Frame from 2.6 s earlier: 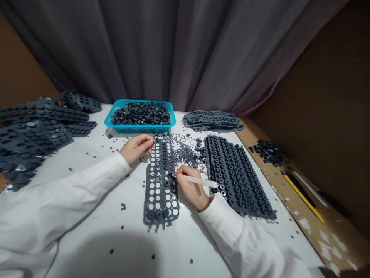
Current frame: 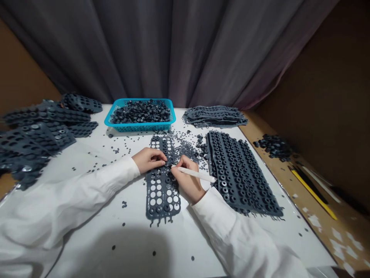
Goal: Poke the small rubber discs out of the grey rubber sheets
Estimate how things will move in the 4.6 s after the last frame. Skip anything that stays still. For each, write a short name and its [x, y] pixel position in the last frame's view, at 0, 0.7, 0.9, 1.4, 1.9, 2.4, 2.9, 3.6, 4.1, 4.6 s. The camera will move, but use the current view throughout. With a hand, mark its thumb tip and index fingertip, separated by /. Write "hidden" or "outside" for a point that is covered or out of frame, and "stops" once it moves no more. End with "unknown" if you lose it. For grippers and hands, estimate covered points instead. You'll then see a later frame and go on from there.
white poking tool: [194, 174] [195, 174] [196, 174] [196, 168] [195, 170] [198, 168] [196, 167] [220, 180] [267, 145] [241, 147]
left hand: [165, 163]/[166, 162] [166, 162]/[167, 162] [166, 161]/[166, 162] [165, 162]/[171, 161] [168, 160]/[167, 163] [160, 145]/[161, 147] [162, 149]/[162, 152] [166, 157]/[166, 155] [163, 159]/[165, 157] [162, 155]/[164, 153]
right hand: [175, 167]/[180, 171] [176, 168]/[180, 172] [176, 168]/[181, 172] [176, 162]/[180, 166] [176, 164]/[180, 167] [178, 159]/[181, 162] [180, 154]/[179, 153] [207, 162]/[214, 160] [266, 143]/[269, 141] unknown

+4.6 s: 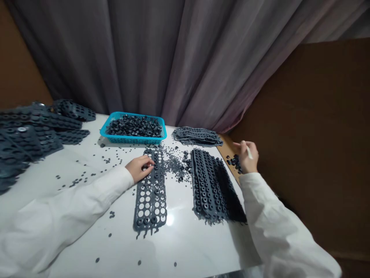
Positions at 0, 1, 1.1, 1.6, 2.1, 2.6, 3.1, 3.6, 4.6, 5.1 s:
white poking tool: [218, 163] [176, 164] [177, 162] [175, 163] [185, 170] [178, 174] [188, 177] [182, 179] [180, 180] [184, 179]
grey perforated rubber sheet: [152, 188] [151, 187] [152, 186] [151, 185] [154, 185] [152, 192] [153, 193] [150, 203] [152, 199] [152, 199]
left hand: [152, 166]/[154, 165] [156, 169]/[159, 169] [156, 169]/[158, 169] [155, 163]/[154, 165] [148, 179]/[149, 175] [144, 233]/[141, 235] [152, 194]/[145, 202] [154, 179]/[157, 176] [145, 154]/[142, 158] [149, 166]/[149, 166]

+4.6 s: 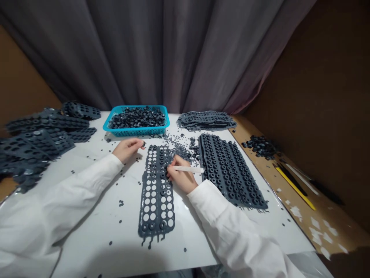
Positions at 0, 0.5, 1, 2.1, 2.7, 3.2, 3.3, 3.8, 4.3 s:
left hand: [146, 144]/[145, 149] [151, 156]/[152, 156] [155, 158]/[154, 158] [158, 111]/[157, 110] [161, 164]/[163, 161] [167, 165]/[162, 166] [167, 165]/[161, 166] [155, 141]/[154, 143] [156, 151]/[159, 151]
right hand: [170, 167]/[173, 169] [171, 159]/[173, 163] [170, 159]/[172, 161] [179, 154]/[174, 151] [174, 162]/[172, 166] [172, 163]/[173, 168] [171, 163]/[173, 168] [172, 163]/[173, 168] [175, 157]/[173, 159]

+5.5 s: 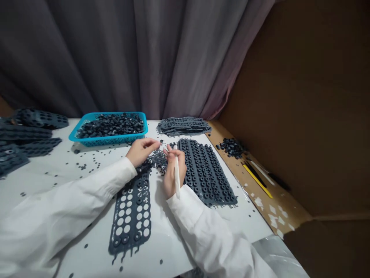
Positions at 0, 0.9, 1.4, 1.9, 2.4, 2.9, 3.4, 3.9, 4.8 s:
white poking tool: [177, 175] [246, 140] [200, 149] [165, 166] [164, 167] [165, 168] [161, 169] [161, 170] [162, 164]
left hand: [163, 143]/[161, 146] [135, 162]/[135, 161] [135, 164]/[136, 162] [141, 167]/[146, 164] [141, 166]/[145, 166] [139, 166]/[145, 162] [143, 163]/[142, 167] [134, 143]/[134, 148] [139, 161]/[143, 160]
right hand: [168, 156]/[167, 154] [241, 137]/[249, 133] [181, 133]/[176, 133] [151, 165]/[152, 168] [150, 164]/[151, 168] [150, 165]/[151, 168] [149, 165]/[152, 169] [149, 166]/[152, 169] [149, 161]/[150, 165]

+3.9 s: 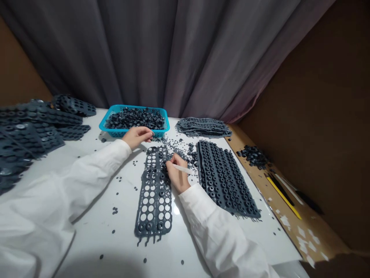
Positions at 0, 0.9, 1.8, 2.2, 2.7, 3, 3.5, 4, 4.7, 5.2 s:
white poking tool: [182, 169] [183, 163] [181, 166] [181, 167] [184, 158] [183, 158] [182, 159] [180, 160] [181, 162] [173, 172]
left hand: [157, 139]/[156, 144] [158, 157]/[162, 156] [163, 152]/[162, 155] [162, 153]/[162, 154] [160, 151]/[163, 149] [159, 153]/[164, 153] [161, 152]/[162, 155] [164, 143]/[164, 146] [167, 129]/[168, 139] [164, 137]/[161, 146]
right hand: [170, 163]/[173, 167] [170, 158]/[171, 162] [169, 159]/[172, 163] [169, 159]/[171, 163] [172, 153]/[172, 154] [171, 153]/[171, 155] [170, 154]/[170, 156] [169, 155]/[171, 158] [173, 150]/[173, 149] [168, 155]/[164, 152]

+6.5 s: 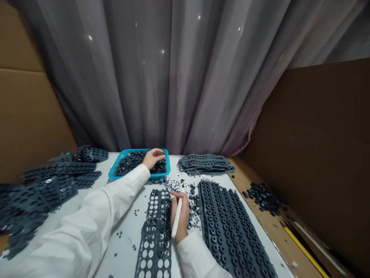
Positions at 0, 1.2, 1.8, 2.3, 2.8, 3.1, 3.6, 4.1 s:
white poking tool: [177, 216] [189, 176] [245, 142] [240, 148] [237, 153] [235, 155] [217, 172] [246, 183]
grey perforated rubber sheet: [157, 236] [164, 225] [207, 155] [203, 161] [205, 160] [205, 158] [203, 162] [205, 162]
left hand: [167, 156]/[163, 153] [141, 273]/[148, 276] [190, 154]/[190, 154] [187, 160]/[184, 161] [185, 156]/[183, 155] [185, 157]/[182, 155] [195, 169]/[192, 161] [196, 206]/[199, 190]
right hand: [176, 198]/[173, 195] [185, 175]/[187, 169] [239, 141]/[242, 140] unknown

